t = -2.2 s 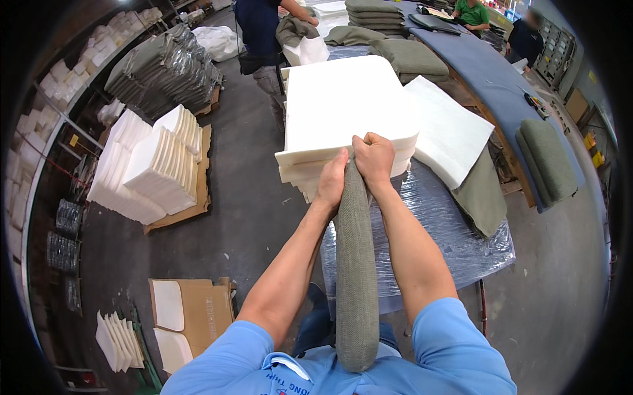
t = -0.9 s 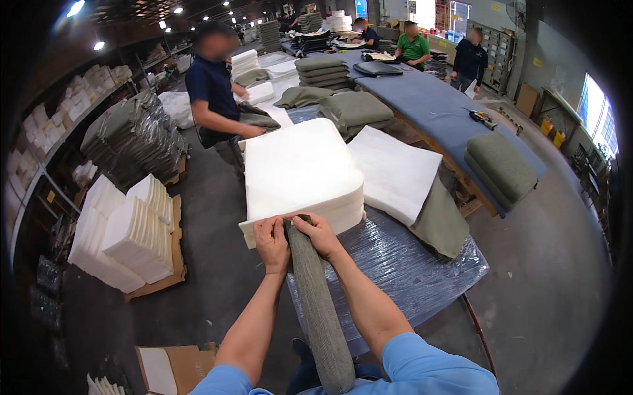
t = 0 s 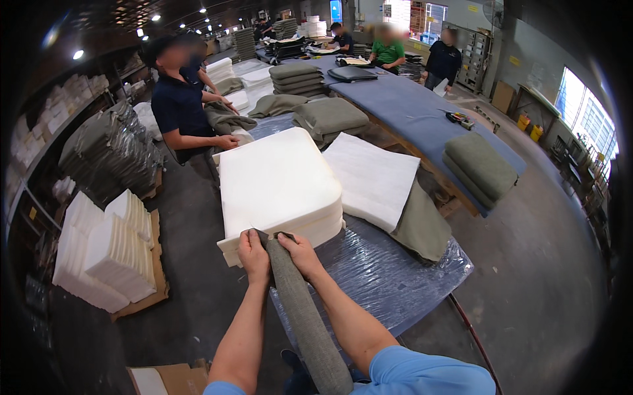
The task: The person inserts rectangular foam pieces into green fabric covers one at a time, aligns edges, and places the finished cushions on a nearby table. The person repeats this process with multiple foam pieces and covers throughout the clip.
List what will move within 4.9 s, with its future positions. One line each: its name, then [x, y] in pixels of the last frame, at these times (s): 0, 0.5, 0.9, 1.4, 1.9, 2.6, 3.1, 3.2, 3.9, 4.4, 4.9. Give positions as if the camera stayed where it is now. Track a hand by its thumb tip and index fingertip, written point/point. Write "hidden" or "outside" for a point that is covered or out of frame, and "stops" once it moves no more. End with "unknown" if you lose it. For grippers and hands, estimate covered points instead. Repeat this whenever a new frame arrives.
green fabric-covered cushion: [305, 318] [298, 320] [299, 324] [297, 320] [300, 324] [304, 307] [336, 296] [338, 304] [373, 311] [403, 314] [385, 319]
left hand: [251, 228]/[259, 233] [243, 211]/[251, 229] [246, 209]/[250, 226] [239, 221]/[271, 235] [258, 237]/[275, 244] [242, 234]/[244, 240] [256, 293]/[272, 305] [282, 336]/[285, 341] [342, 364]/[345, 354] [371, 360]/[369, 352] [350, 354]/[345, 344]
right hand: [280, 235]/[272, 238] [271, 239]/[266, 239] [269, 240]/[266, 240] [274, 233]/[274, 233] [255, 225]/[259, 229] [376, 342]/[358, 328] [420, 230]/[407, 237] [414, 220]/[402, 230] [433, 254]/[438, 240] [435, 299]/[445, 274] [379, 320]/[420, 298]

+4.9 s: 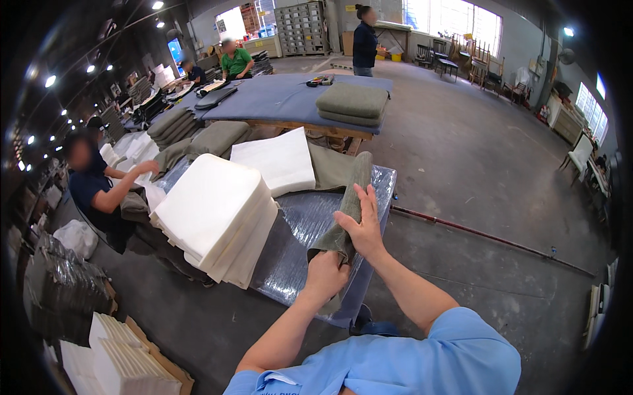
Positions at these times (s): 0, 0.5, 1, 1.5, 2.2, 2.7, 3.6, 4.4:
green fabric-covered cushion: [346, 215] [342, 236] [300, 238] [299, 262] [317, 281] [329, 292] [346, 313] [349, 296]
left hand: [348, 261]/[340, 259] [330, 291]/[316, 279] [240, 276]/[244, 271] [244, 315]/[248, 317] [245, 307]/[261, 302] [257, 318]/[270, 311] [303, 291]/[291, 284] [299, 328]/[302, 322]
right hand: [340, 213]/[356, 186] [389, 165]/[381, 165] [347, 174]/[339, 180] [293, 270]/[294, 237] [372, 238]/[369, 243] [385, 243]/[374, 252] [351, 268]/[354, 258] [388, 264]/[386, 278]

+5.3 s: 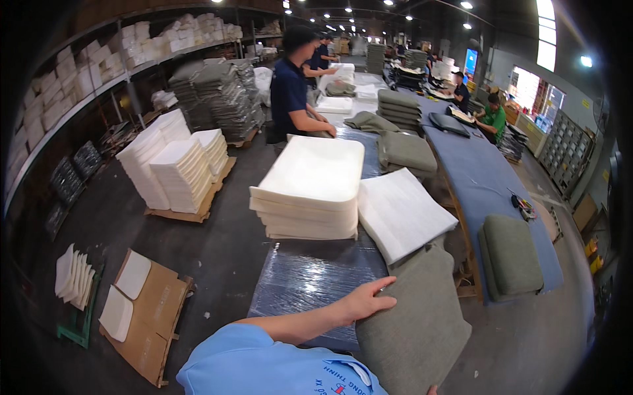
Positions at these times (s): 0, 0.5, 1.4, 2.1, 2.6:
green fabric-covered cushion: [415, 321] [511, 275] [514, 244] stops
left hand: [389, 300]/[391, 277] [490, 235]/[493, 221] [348, 350]/[347, 351] [307, 359]/[305, 358] [221, 380]/[224, 380]
right hand: [435, 380]/[427, 377] [509, 354]/[507, 352] [523, 270]/[523, 278] [463, 300]/[462, 302] [341, 264]/[345, 259]

